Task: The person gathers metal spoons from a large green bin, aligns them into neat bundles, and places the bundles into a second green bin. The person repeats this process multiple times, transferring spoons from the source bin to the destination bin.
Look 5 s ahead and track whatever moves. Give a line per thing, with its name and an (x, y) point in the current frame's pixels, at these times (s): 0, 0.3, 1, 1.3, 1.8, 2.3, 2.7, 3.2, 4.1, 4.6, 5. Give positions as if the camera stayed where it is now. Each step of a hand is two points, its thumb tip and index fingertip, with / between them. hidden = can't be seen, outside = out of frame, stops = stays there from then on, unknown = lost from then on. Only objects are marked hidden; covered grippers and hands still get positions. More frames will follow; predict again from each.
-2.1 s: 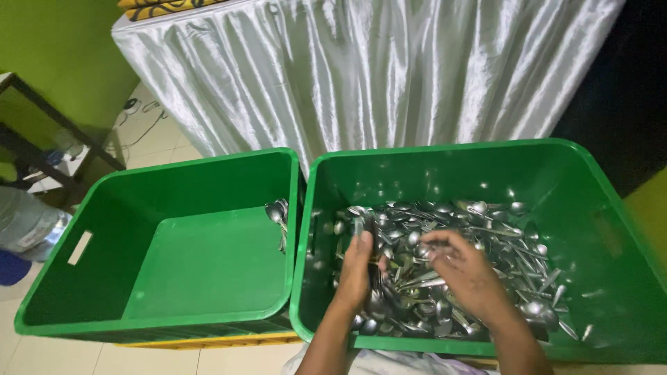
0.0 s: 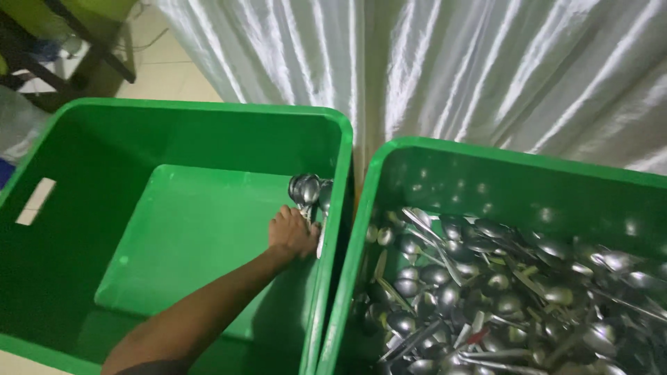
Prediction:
tied bundle of metal spoons: (305, 208) (303, 214) (308, 222) stops
untied bunch of metal spoons: hidden hidden hidden hidden hidden hidden (537, 314) (584, 299) (577, 292) (580, 293) (578, 307)
left hand: (316, 228)/(295, 218) (311, 217)/(289, 209) (457, 274)/(442, 248) (440, 280)/(429, 256) (486, 335)/(473, 314) (458, 299)/(451, 298) (457, 294)/(448, 294) (620, 352)/(550, 322) (570, 322)/(539, 335) (578, 322)/(549, 352) (550, 346)/(532, 338)

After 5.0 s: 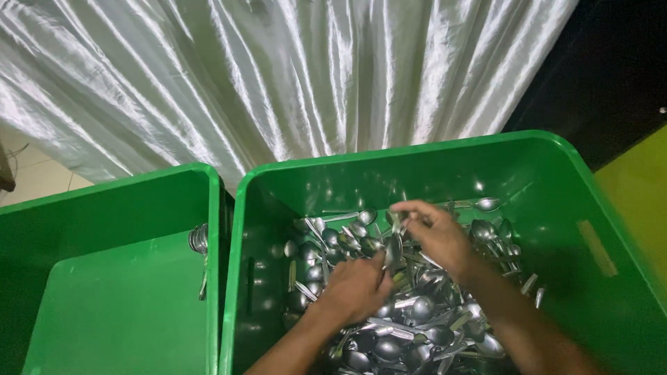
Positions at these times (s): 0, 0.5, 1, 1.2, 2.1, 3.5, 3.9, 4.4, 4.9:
untied bunch of metal spoons: (397, 240) (458, 207) (396, 248) (406, 227) (423, 218) (386, 245) (414, 236) (400, 243) (424, 242)
left hand: (386, 275)/(380, 276) (389, 260)/(382, 282) (381, 264)/(374, 277) (395, 262)/(382, 283) (356, 277)/(349, 257) (357, 220)/(370, 258) (353, 271)/(340, 269) (360, 253)/(351, 251) (363, 268)/(358, 244)
right hand: (405, 223)/(396, 204) (481, 184)/(479, 174) (377, 253)/(377, 237) (400, 223)/(391, 211) (450, 192)/(444, 177) (389, 248)/(371, 233) (400, 237)/(387, 225) (387, 258)/(383, 232) (411, 238)/(390, 200)

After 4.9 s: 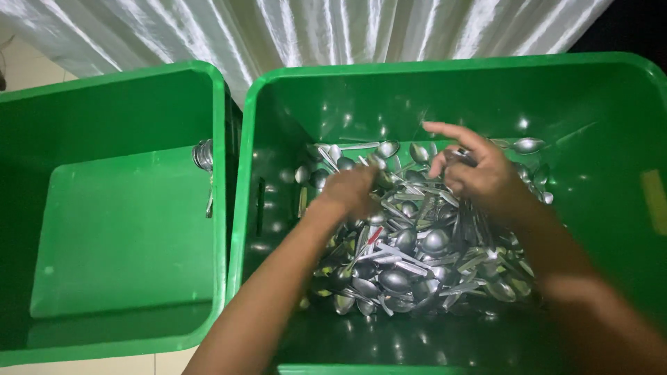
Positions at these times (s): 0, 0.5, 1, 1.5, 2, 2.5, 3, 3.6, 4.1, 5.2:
untied bunch of metal spoons: (464, 179) (440, 178) (433, 175) (458, 180) (425, 183) (429, 179) (436, 174) (445, 187) (433, 175) (465, 175)
left hand: (379, 203)/(375, 177) (387, 204)/(382, 195) (396, 151)/(400, 168) (364, 228)/(360, 204) (406, 182)/(404, 179) (357, 205)/(365, 191) (413, 180)/(412, 159) (344, 197)/(342, 189) (409, 167)/(417, 136) (364, 138)/(366, 138)
right hand: (448, 173)/(428, 124) (415, 183)/(411, 172) (417, 173)/(416, 151) (449, 160)/(435, 132) (409, 192)/(411, 174) (429, 185)/(409, 167) (413, 197)/(424, 166) (433, 177)/(426, 161) (407, 186)/(426, 165) (468, 134)/(482, 129)

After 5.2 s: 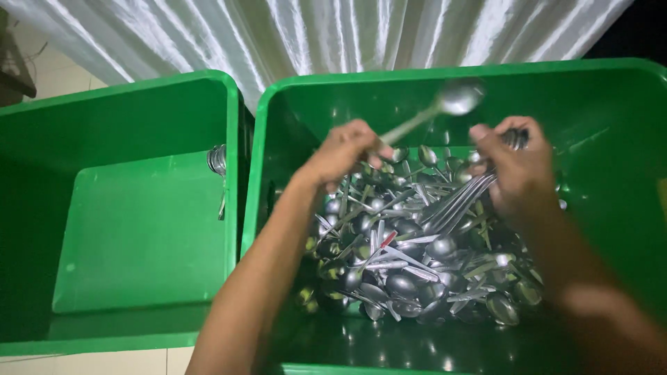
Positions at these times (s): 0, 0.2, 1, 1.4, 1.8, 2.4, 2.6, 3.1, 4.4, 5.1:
untied bunch of metal spoons: (477, 179) (486, 171) (493, 176) (486, 180) (471, 175) (487, 179) (484, 179) (494, 162) (459, 191) (463, 196)
left hand: (375, 141)/(377, 142) (410, 171)/(410, 165) (412, 268)/(418, 257) (416, 189)/(410, 199) (445, 190)/(438, 186) (411, 194)/(398, 194) (389, 136)/(390, 127) (448, 200)/(446, 197) (379, 170)/(373, 168) (385, 133)/(389, 130)
right hand: (480, 137)/(495, 133) (505, 119)/(520, 118) (505, 118)/(511, 108) (463, 137)/(475, 139) (454, 143)/(472, 129) (474, 143)/(479, 136) (473, 140)/(482, 135) (504, 137)/(505, 146) (437, 183)/(427, 139) (447, 165)/(455, 157)

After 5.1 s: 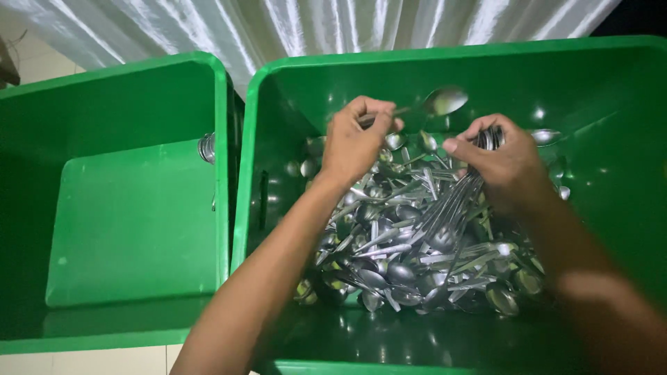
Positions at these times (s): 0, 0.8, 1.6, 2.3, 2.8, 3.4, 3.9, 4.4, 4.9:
untied bunch of metal spoons: (469, 182) (522, 142) (501, 166) (508, 149) (524, 148) (504, 168) (463, 182) (487, 173) (487, 171)
left hand: (389, 118)/(393, 114) (437, 140)/(436, 164) (385, 198)/(389, 194) (460, 185)/(459, 185) (393, 227)/(376, 223) (402, 201)/(397, 195) (416, 161)/(416, 157) (393, 172)/(383, 166) (376, 206)/(376, 202)
right hand: (453, 151)/(461, 142) (576, 110)/(562, 82) (505, 116)/(515, 104) (547, 112)/(546, 79) (567, 104)/(577, 76) (490, 130)/(493, 114) (433, 192)/(438, 159) (473, 142)/(472, 125) (501, 120)/(504, 101)

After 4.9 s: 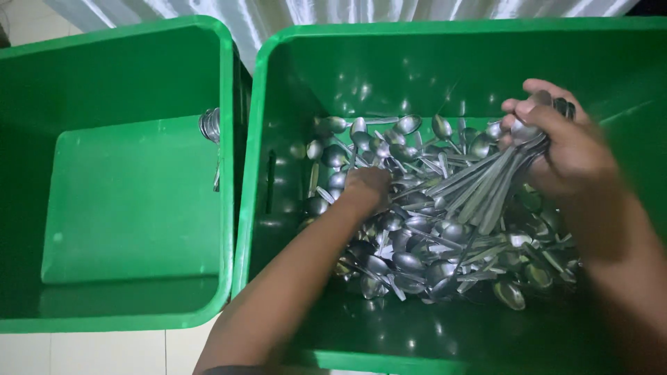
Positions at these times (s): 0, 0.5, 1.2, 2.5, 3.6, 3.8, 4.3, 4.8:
untied bunch of metal spoons: (505, 161) (463, 164) (495, 150) (555, 137) (546, 132) (556, 130) (545, 143) (503, 163)
left hand: (380, 195)/(380, 190) (435, 130)/(446, 138) (491, 196)/(468, 201) (408, 199)/(402, 189) (449, 137)/(441, 165) (373, 163)/(365, 155) (388, 142)/(380, 140) (492, 142)/(491, 128)
right hand: (527, 106)/(529, 85) (434, 183)/(442, 140) (487, 133)/(491, 108) (605, 71)/(627, 46) (594, 82)/(616, 48) (606, 84)/(645, 41) (570, 72)/(580, 62) (514, 123)/(507, 103)

